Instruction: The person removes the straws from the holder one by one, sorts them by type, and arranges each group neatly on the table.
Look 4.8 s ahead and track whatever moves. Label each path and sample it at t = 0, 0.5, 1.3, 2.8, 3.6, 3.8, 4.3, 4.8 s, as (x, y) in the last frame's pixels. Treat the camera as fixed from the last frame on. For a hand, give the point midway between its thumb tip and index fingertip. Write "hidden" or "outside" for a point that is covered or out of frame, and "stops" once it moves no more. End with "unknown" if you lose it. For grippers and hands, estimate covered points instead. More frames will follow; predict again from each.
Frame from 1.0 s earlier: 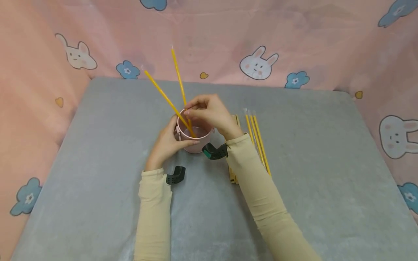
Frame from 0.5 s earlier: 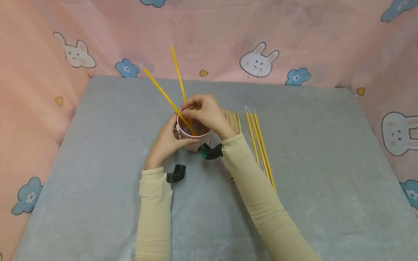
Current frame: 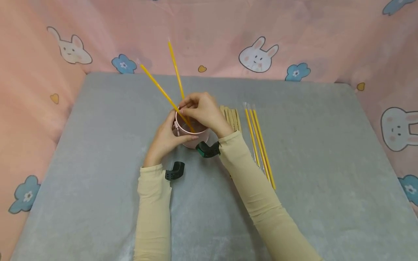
yellow straw in clear wrapper: (167, 98) (166, 99) (167, 100) (184, 87) (197, 80) (202, 78) (217, 75) (240, 79)
right hand: (186, 109) (186, 113) (185, 114) (195, 107) (204, 101) (209, 99) (219, 94) (239, 89)

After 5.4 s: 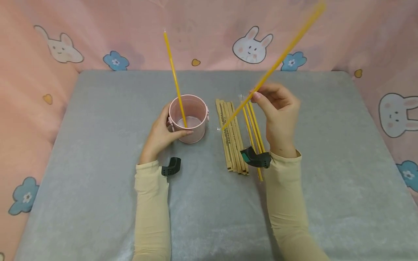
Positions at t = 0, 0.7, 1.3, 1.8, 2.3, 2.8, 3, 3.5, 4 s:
yellow straw in clear wrapper: (265, 78) (290, 86) (287, 111) (277, 122) (268, 131) (264, 135) stops
right hand: (260, 92) (286, 101) (291, 117) (281, 124) (273, 129) (270, 133) stops

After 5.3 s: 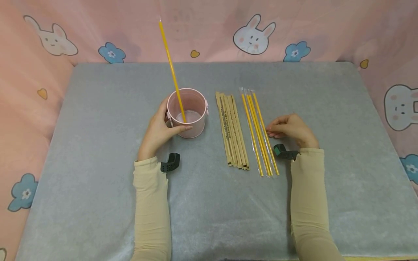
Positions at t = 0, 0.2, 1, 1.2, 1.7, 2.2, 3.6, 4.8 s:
yellow straw in clear wrapper: (173, 73) (173, 73) (173, 73) (173, 73) (173, 73) (173, 73) (165, 76) (167, 69)
right hand: (272, 128) (271, 128) (250, 113) (239, 110) (215, 106) (195, 99) (180, 93) (181, 93)

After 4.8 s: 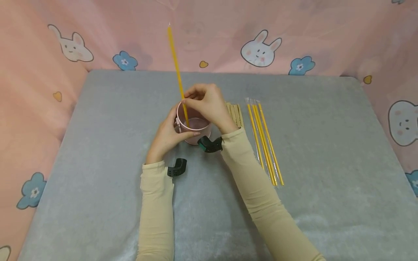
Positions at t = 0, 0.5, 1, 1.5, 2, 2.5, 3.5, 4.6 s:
yellow straw in clear wrapper: (179, 78) (187, 73) (208, 70) (229, 71) (248, 69) (274, 77) (303, 100) (285, 133)
right hand: (190, 100) (195, 96) (210, 92) (228, 86) (243, 83) (269, 90) (298, 117) (290, 133)

